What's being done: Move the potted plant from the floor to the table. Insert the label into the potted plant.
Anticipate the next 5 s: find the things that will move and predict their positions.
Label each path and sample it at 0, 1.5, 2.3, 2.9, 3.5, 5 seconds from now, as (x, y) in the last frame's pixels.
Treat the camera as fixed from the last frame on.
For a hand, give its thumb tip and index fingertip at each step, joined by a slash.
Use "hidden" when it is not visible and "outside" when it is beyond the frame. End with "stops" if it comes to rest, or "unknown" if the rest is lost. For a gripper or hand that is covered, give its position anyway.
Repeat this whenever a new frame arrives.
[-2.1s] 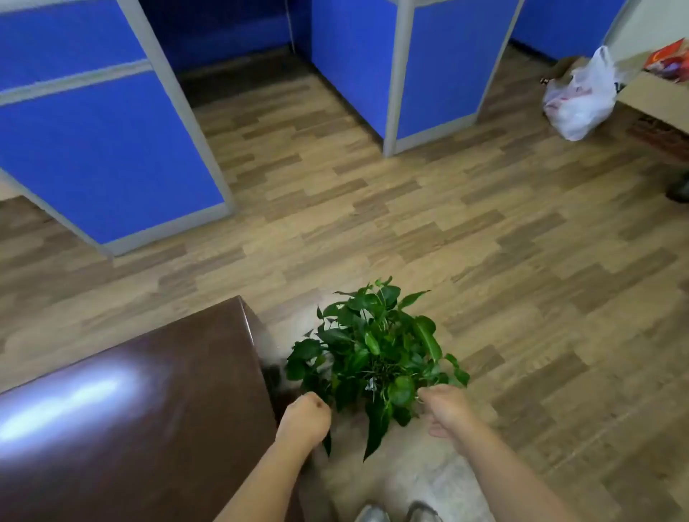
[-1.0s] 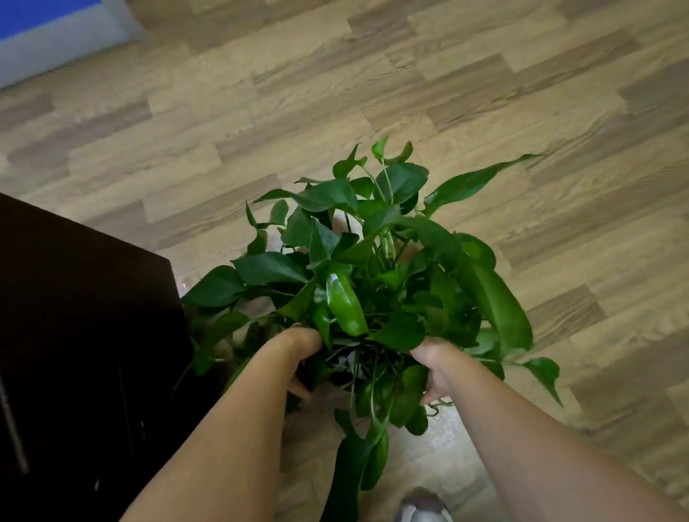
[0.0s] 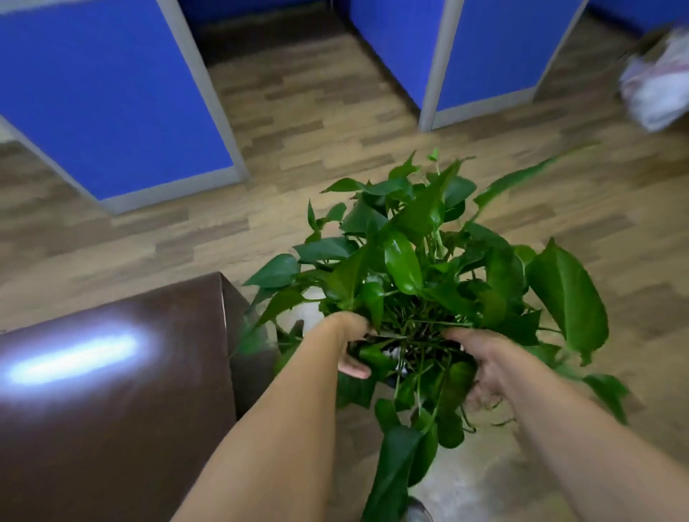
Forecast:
leafy green potted plant: (415, 312) hidden hidden hidden outside outside

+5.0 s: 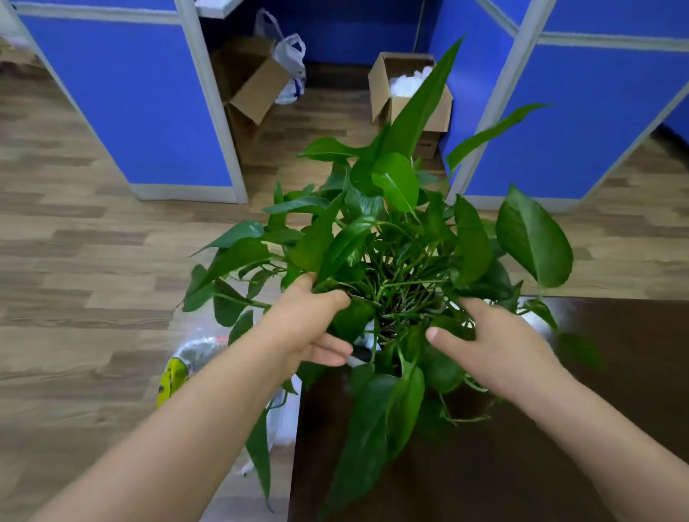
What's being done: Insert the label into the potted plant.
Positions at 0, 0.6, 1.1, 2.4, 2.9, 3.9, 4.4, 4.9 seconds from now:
colorful plant label: hidden hidden (362, 299) (395, 297) (390, 297) (394, 302) (388, 303) (388, 303)
left hand: (348, 294)/(317, 267) (364, 339)/(355, 307) (367, 335)/(356, 310) (361, 331)/(350, 309) (356, 326)/(349, 303) (348, 330)/(367, 308) (359, 356)/(362, 316) (359, 353)/(369, 307)
right hand: (424, 324)/(452, 295) (356, 291)/(355, 295) (368, 282)/(366, 282) (433, 282)/(418, 279) (414, 273)/(415, 282) (416, 282)/(408, 285) (387, 356)/(378, 344) (376, 365)/(365, 328)

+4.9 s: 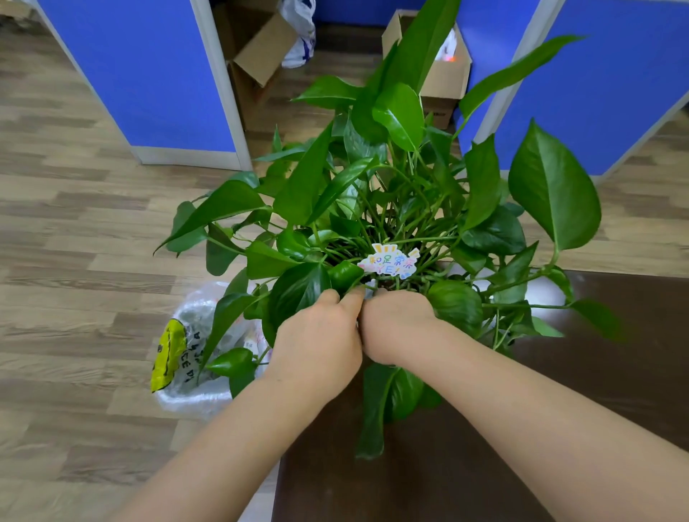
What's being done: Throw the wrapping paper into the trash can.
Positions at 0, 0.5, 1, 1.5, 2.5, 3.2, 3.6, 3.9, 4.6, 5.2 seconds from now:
white wrapping paper scraps: (369, 286) (362, 302) (361, 299) (361, 300) (362, 303) (340, 333) (341, 341) (341, 344) (342, 335) (331, 344)
left hand: (353, 309)/(366, 264) (366, 305)/(370, 300) (347, 323)/(347, 289) (337, 324)/(344, 287) (354, 306)/(354, 293) (343, 342)/(342, 302) (344, 343)/(346, 303) (339, 348)/(342, 302) (349, 335)/(349, 318) (339, 349)/(343, 326)
right hand: (371, 325)/(362, 289) (368, 358)/(346, 343) (366, 338)/(352, 307) (349, 328)/(344, 306) (354, 363)/(331, 329) (362, 339)/(348, 294) (357, 329)/(353, 312) (353, 319)/(344, 298) (365, 322)/(351, 296) (345, 314)/(347, 311)

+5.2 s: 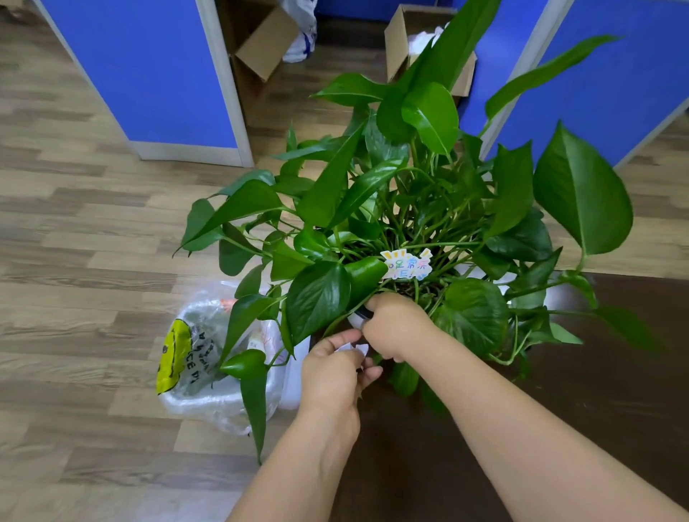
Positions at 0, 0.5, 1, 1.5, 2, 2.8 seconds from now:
white wrapping paper scraps: (354, 351) (358, 361) (360, 364) (363, 367) (368, 359) (193, 434)
left hand: (358, 354)/(364, 331) (362, 361)/(369, 341) (376, 369)/(379, 348) (366, 371)/(374, 348) (375, 364)/(382, 341) (198, 388)/(197, 394)
right hand: (363, 318)/(363, 314) (387, 331)/(376, 302) (374, 331)/(364, 306) (363, 319)/(366, 314) (385, 312)/(370, 301) (196, 410)/(182, 411)

